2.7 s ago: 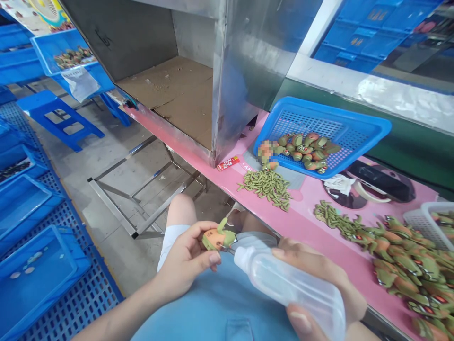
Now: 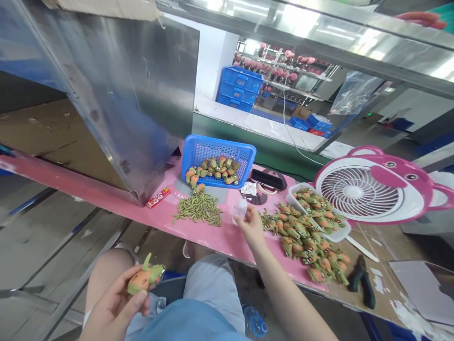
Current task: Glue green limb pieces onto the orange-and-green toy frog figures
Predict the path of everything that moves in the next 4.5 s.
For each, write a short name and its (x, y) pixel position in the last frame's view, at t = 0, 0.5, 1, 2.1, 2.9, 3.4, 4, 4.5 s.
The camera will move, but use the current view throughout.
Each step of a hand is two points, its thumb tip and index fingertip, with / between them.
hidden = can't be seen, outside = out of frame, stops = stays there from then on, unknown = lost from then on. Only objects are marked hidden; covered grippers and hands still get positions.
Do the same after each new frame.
clear plastic glue bottle: (240, 209) (236, 195) stops
orange-and-green toy frog: (144, 278) hidden hidden (165, 302) (168, 308) (169, 312) (148, 307) (153, 309)
small green limb piece: hidden hidden hidden (165, 287) (167, 294) (168, 298) (156, 286) (156, 298)
right hand: (233, 214)/(239, 207) (248, 206)/(249, 201) (244, 217)/(244, 218) (173, 279)/(168, 284) (169, 291)/(170, 294) (171, 293)/(178, 296) (158, 324)/(169, 303) outside/(171, 315)

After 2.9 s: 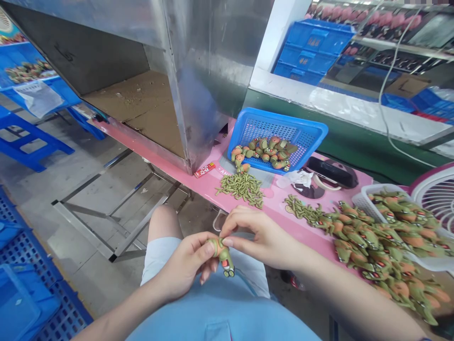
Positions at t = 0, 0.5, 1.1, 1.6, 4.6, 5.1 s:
orange-and-green toy frog: (221, 253) (220, 256) (208, 245) (209, 249) hidden hidden
small green limb piece: (221, 242) (220, 246) (214, 233) (211, 242) hidden hidden
left hand: (217, 242)/(223, 256) (218, 242)/(222, 259) (201, 252)/(213, 230) (209, 256)/(214, 240) unknown
right hand: (222, 241)/(223, 243) (221, 243)/(229, 247) (220, 259)/(221, 250) (212, 268)/(221, 259) (337, 186)/(342, 183) (283, 176)/(290, 173)

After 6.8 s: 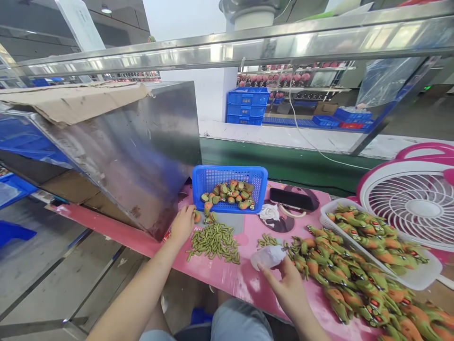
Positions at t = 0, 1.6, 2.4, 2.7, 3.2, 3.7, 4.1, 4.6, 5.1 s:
clear plastic glue bottle: (267, 258) (226, 266) outside outside outside outside outside outside outside
orange-and-green toy frog: (196, 217) hidden (168, 339) outside stops
left hand: (197, 213)/(196, 210) (192, 253)/(201, 248) outside/(179, 296) outside/(182, 299) stops
right hand: (260, 260)/(264, 258) (231, 271)/(227, 251) outside/(211, 340) outside outside outside outside outside outside

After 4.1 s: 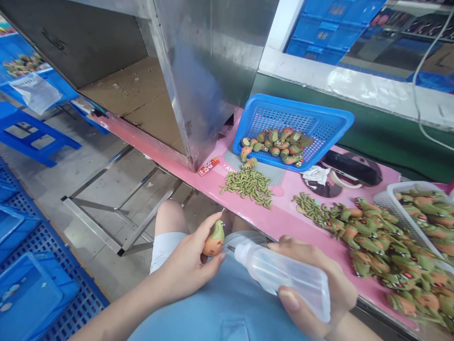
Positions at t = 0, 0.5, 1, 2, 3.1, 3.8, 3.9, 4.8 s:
clear plastic glue bottle: (284, 276) (281, 275) (278, 273) (298, 173) stops
orange-and-green toy frog: (214, 241) (215, 241) (215, 241) (199, 217) (216, 232) (226, 241) (226, 241) (232, 247)
small green limb piece: hidden hidden hidden hidden (267, 199) (235, 249) (235, 250) (233, 255)
left hand: (219, 252)/(222, 215) (220, 253)/(223, 216) (219, 252)/(223, 216) (210, 218)/(203, 200) (225, 240)/(220, 214) (224, 251)/(234, 217) (224, 251)/(234, 218) (221, 257)/(236, 227)
right hand: (289, 282)/(273, 251) (288, 282)/(275, 253) (281, 280)/(270, 255) (287, 175)/(297, 170) (271, 199)/(271, 202) (249, 252)/(240, 258) (248, 251)/(239, 257) (247, 257)/(237, 268)

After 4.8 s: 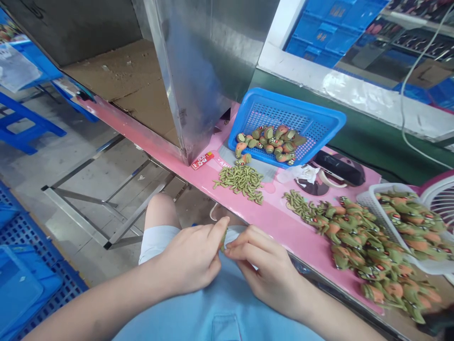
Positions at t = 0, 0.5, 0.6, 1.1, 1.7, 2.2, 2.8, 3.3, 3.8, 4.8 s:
orange-and-green toy frog: (222, 241) (219, 242) (217, 241) (220, 256) (221, 259) (215, 247) (217, 249) (220, 254) (220, 254) (219, 236)
small green limb piece: (223, 248) (225, 252) (225, 252) (234, 275) (233, 276) (213, 253) (219, 246) (230, 242) (227, 244) (216, 217)
left hand: (210, 250)/(227, 221) (217, 252)/(230, 222) (236, 271)/(231, 217) (240, 293)/(230, 235) (242, 291)/(215, 266) (209, 256)/(221, 259) (215, 247)/(212, 263) (233, 267)/(221, 266) (233, 260)/(224, 268) (209, 225)/(221, 253)
right hand: (237, 250)/(226, 260) (236, 260)/(226, 247) (250, 243)/(239, 228) (231, 237)/(244, 252) (227, 234)/(244, 253) (225, 255)/(213, 237) (226, 259)/(213, 238) (245, 237)/(236, 235) (224, 229)/(239, 246) (232, 241)/(245, 240)

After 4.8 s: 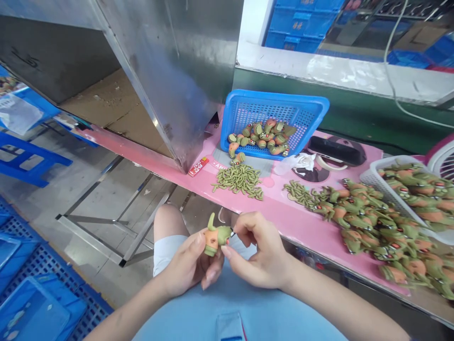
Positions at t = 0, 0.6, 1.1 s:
small green limb piece: (211, 222) (213, 222) (213, 234)
left hand: (204, 230)/(221, 255) (207, 235)/(221, 255) (218, 249)/(217, 254)
right hand: (229, 242)/(240, 239) (236, 245)/(246, 231) (282, 168)/(293, 164)

